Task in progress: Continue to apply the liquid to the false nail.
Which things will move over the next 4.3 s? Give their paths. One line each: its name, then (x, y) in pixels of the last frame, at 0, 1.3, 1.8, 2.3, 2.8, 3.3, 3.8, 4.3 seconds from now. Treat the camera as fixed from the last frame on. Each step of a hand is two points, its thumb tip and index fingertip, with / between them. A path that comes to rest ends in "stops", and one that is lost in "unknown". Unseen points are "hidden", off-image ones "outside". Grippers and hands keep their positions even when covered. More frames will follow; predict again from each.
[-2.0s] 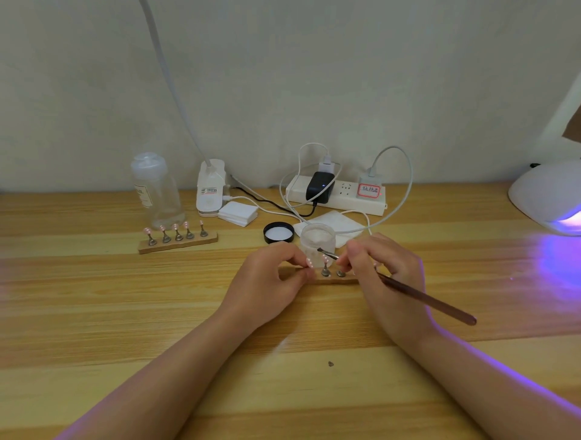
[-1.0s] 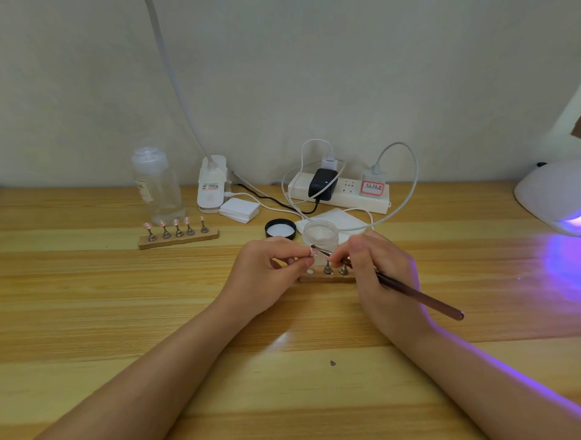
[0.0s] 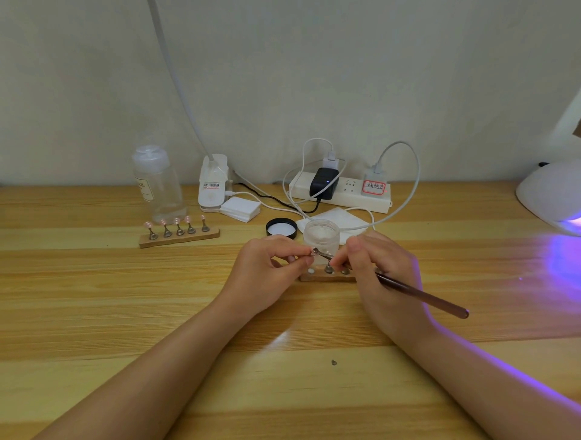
brown-handled nail brush: (391, 282) (408, 282) (399, 280) (395, 277) (389, 273) (403, 273) (386, 283) (387, 280)
right hand: (353, 235)/(332, 264) (369, 233)/(342, 269) (353, 236)/(334, 270) (353, 233)/(334, 267) (355, 229)/(332, 261) (374, 228)/(342, 259) (351, 237)/(329, 267) (354, 233)/(329, 264)

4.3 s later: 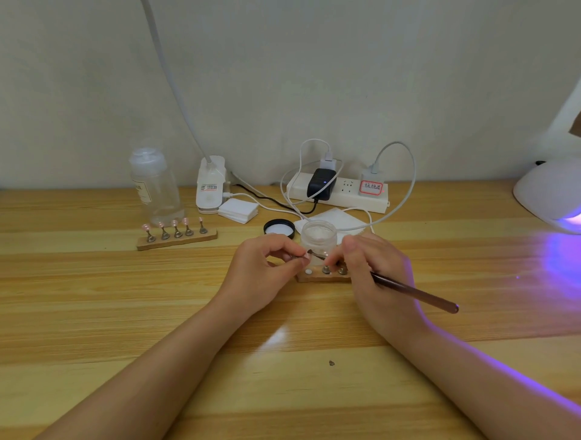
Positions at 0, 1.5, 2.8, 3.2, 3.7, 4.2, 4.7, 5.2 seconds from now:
left hand: (309, 259)/(313, 255) (310, 261)/(313, 256) (307, 255)/(313, 236) (307, 255)/(314, 238) (309, 255)/(315, 237) (309, 255)/(318, 238) (311, 255)/(323, 245) (311, 256)/(323, 245)
right hand: (350, 234)/(326, 265) (342, 233)/(325, 263) (322, 248)/(323, 256) (349, 235)/(323, 261) (345, 235)/(324, 258) (349, 234)/(328, 258) stops

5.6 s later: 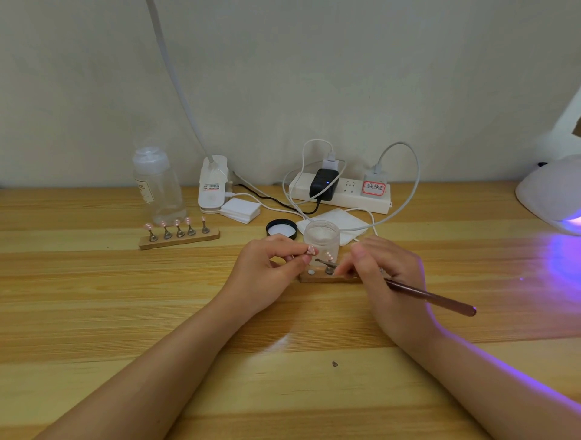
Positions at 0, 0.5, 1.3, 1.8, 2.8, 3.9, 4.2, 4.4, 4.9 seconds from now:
brown-handled nail brush: (396, 286) (396, 285) (406, 278) (409, 267) (411, 265) (411, 267) (411, 267) (409, 266) (405, 226)
pink false nail on metal stand: (307, 253) (308, 255) (306, 251) (314, 263) (298, 273) stops
pink false nail on metal stand: (330, 264) (330, 264) (330, 264) (330, 264) (330, 264) (316, 267) (317, 271) (312, 256) (311, 246)
left hand: (313, 256)/(326, 244) (313, 258)/(322, 243) (313, 255)/(322, 239) (320, 268)/(320, 262) (329, 281)/(320, 263) (323, 275)/(322, 272) (321, 275)/(324, 275) (313, 257)/(318, 256) (317, 251)/(322, 240)
right hand: (355, 242)/(336, 274) (358, 239)/(335, 276) (379, 233)/(349, 262) (389, 221)/(353, 240) (389, 220)/(354, 238) (385, 222)/(359, 249) (385, 222)/(358, 247) (373, 221)/(357, 246) (359, 189)/(364, 217)

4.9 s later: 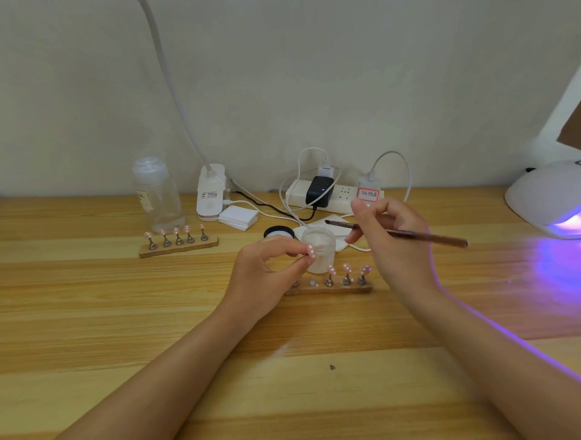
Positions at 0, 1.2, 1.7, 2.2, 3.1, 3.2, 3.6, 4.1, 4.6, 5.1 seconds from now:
brown-handled nail brush: (397, 233) (378, 198) (393, 193) (400, 210) (386, 287) (385, 287) (381, 290) (381, 286) (404, 286) (391, 286)
right hand: (353, 198)/(359, 224) (349, 188)/(359, 207) (366, 184)/(371, 198) (373, 192)/(379, 213) (355, 242)/(329, 257) (352, 242)/(326, 257) (347, 245)/(324, 259) (353, 241)/(325, 255) (374, 241)/(337, 268) (360, 241)/(331, 264)

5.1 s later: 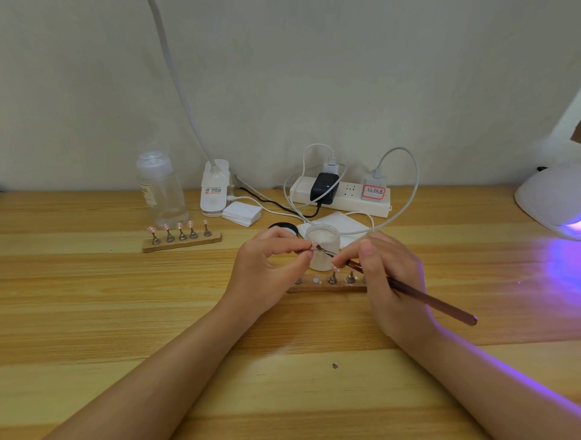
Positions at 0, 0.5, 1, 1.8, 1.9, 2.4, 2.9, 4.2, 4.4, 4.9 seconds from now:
brown-handled nail brush: (397, 284) (400, 282) (389, 287) (394, 297) (395, 293) (396, 292) (383, 287) (401, 281) (403, 281) (393, 287)
right hand: (365, 238)/(335, 261) (373, 237)/(340, 258) (359, 241)/(327, 260) (363, 240)/(330, 270) (364, 239)/(333, 262) (366, 243)/(333, 267) (351, 239)/(325, 252) (371, 236)/(338, 264) (376, 235)/(342, 257) (362, 241)/(328, 263)

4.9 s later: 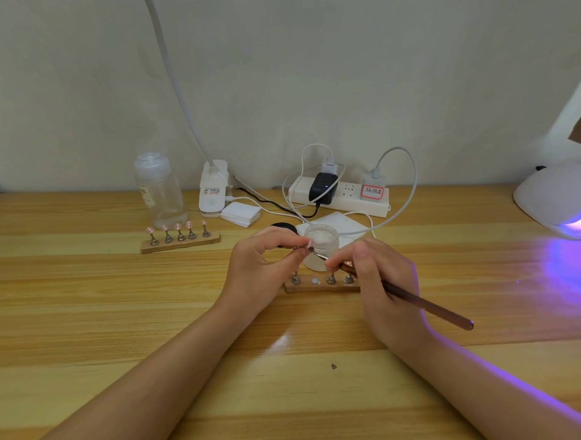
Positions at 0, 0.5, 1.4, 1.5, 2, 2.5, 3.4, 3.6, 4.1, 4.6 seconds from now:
brown-handled nail brush: (391, 288) (387, 285) (394, 286) (392, 280) (395, 283) (392, 282) (393, 283) (398, 286) (416, 270) (415, 270)
pink false nail on metal stand: (306, 247) (306, 247) (305, 245) (305, 245) (305, 243) (306, 243) (307, 244) (306, 245) (316, 268) (317, 272)
left hand: (311, 250)/(316, 235) (310, 250)/(315, 233) (309, 249)/(315, 238) (309, 249)/(314, 238) (308, 248)/(313, 236) (308, 248)/(314, 234) (311, 250)/(317, 238) (312, 250)/(316, 240) (320, 273)/(322, 267) (322, 278)/(323, 258)
right hand: (361, 241)/(327, 263) (360, 239)/(326, 259) (367, 238)/(332, 262) (366, 237)/(335, 253) (367, 237)/(331, 256) (366, 235)/(334, 251) (362, 240)/(331, 259) (367, 240)/(332, 265) (394, 227)/(354, 247) (393, 228)/(353, 248)

